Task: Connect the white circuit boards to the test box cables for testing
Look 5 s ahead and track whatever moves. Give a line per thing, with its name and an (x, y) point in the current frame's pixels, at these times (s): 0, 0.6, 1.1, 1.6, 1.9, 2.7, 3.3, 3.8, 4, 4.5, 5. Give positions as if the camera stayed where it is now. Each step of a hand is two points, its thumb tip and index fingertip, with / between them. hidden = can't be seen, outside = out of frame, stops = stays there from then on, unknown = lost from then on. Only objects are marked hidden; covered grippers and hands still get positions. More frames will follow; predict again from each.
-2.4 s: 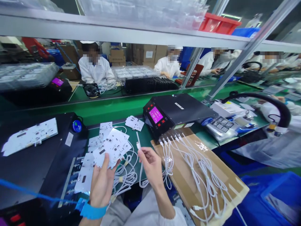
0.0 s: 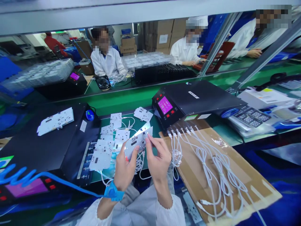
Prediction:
white circuit board: (140, 134) (142, 136) (144, 138) (142, 137) (141, 136) (140, 138) (150, 138) (163, 139) stops
white circuit board: (136, 143) (139, 143) (141, 145) (140, 142) (140, 142) (126, 140) (121, 139) (136, 144) (144, 147) (155, 150) (163, 156)
white test cable: (142, 175) (142, 176) (142, 176) (144, 178) (143, 178) (144, 177) (145, 179) (153, 178) stops
white test cable: (207, 171) (207, 171) (207, 171) (207, 171) (207, 171) (207, 171) (207, 171) (207, 171) (207, 171) (209, 167) (201, 158)
left hand: (137, 145)/(135, 138) (139, 147)/(136, 139) (142, 150)/(141, 140) (141, 143)/(139, 137) (139, 144)/(138, 139) (126, 141)/(126, 138) (121, 144)/(116, 139) (139, 147)/(132, 143) (147, 148)/(139, 145) (158, 152)/(148, 146) (165, 156)/(154, 143)
right hand: (149, 140)/(146, 135) (151, 141)/(149, 137) (153, 140)/(149, 137) (151, 136)/(148, 134) (150, 137)/(148, 136) (153, 134)/(154, 130) (157, 134)/(159, 132) (184, 176)/(179, 164) (219, 208)/(203, 193) (228, 212)/(208, 199) (196, 177)/(190, 169)

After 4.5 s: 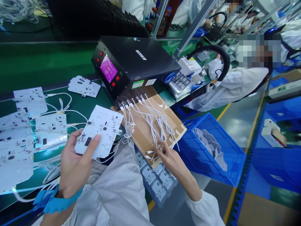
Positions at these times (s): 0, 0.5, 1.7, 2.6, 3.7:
white circuit board: (99, 132) (111, 134) (111, 135) (125, 146) (125, 149)
white test cable: (153, 129) (144, 126) (142, 125) (143, 121) (143, 122)
small white stick: hidden (151, 149) (154, 143) (144, 142) hidden
left hand: (100, 133)/(89, 130) (110, 135)/(100, 123) (110, 136)/(102, 124) (128, 149)/(127, 134) (131, 149)/(132, 134)
right hand: (164, 153)/(153, 150) (142, 142)/(138, 137) (143, 142)/(144, 136) (131, 137)/(129, 136) (137, 138)/(132, 136)

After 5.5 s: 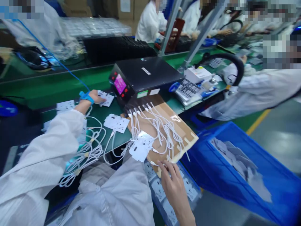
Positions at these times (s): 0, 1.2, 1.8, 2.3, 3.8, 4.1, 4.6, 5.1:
white circuit board: (107, 99) (97, 96) (109, 130) (104, 126) (105, 126) (111, 131) (120, 133) (123, 132)
white circuit board: (103, 97) (90, 93) (99, 130) (94, 126) (96, 126) (107, 133) (122, 139) (125, 139)
white test cable: (176, 137) hidden (160, 146) (157, 142) (157, 142) (155, 138) (157, 133) (158, 130)
small white stick: hidden hidden (139, 163) (136, 162) (149, 169) (175, 138) hidden hidden
left hand: (112, 97)/(101, 97) (99, 98)/(91, 89) (110, 127)/(106, 121) (110, 124)/(106, 119) (114, 128)/(105, 121) (121, 134)/(113, 128) (130, 141)/(124, 134) (132, 144)/(127, 135)

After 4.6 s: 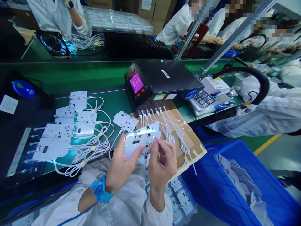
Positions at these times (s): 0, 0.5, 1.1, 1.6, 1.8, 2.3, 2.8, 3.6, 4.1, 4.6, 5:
white circuit board: (144, 137) (146, 137) (153, 138) (163, 158) (160, 162) (165, 163) stops
white circuit board: (141, 142) (143, 143) (145, 142) (148, 138) (142, 134) (148, 138) (157, 143) (157, 142) (161, 143) (166, 146) (170, 148)
white test cable: (171, 139) (171, 136) (176, 144) (179, 148) (177, 148) (184, 146) stops
white test cable: (183, 144) (183, 144) (183, 144) (183, 144) (183, 144) (183, 144) (188, 148) (185, 147) (185, 147) (189, 145) (191, 143)
left hand: (142, 144)/(136, 135) (143, 147)/(138, 136) (148, 143)/(142, 134) (146, 140)/(142, 133) (141, 136)/(136, 127) (148, 140)/(140, 132) (158, 146)/(147, 135) (157, 147)/(146, 133) (160, 148)/(153, 134) unknown
right hand: (154, 145)/(155, 138) (155, 141)/(153, 137) (155, 156)/(159, 150) (165, 174)/(163, 170) (166, 179)/(165, 174) (166, 173)/(164, 167) (186, 167)/(183, 164) (172, 153)/(168, 151) (172, 153)/(171, 151) (194, 165)/(195, 164) (215, 145)/(205, 140)

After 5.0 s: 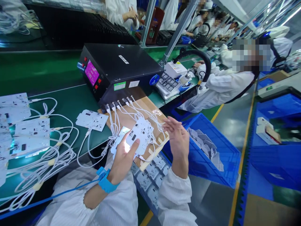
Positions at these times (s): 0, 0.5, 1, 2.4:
white circuit board: (139, 136) (141, 140) (141, 142) (150, 139)
white test cable: (159, 126) (154, 117) (153, 118) (150, 123)
left hand: (140, 138)/(134, 128) (144, 140)/(141, 131) (146, 141)/(146, 132) (151, 130)/(153, 126)
right hand: (175, 122)/(169, 120) (148, 128)/(147, 126) (146, 129)/(146, 126) (158, 151)/(155, 142)

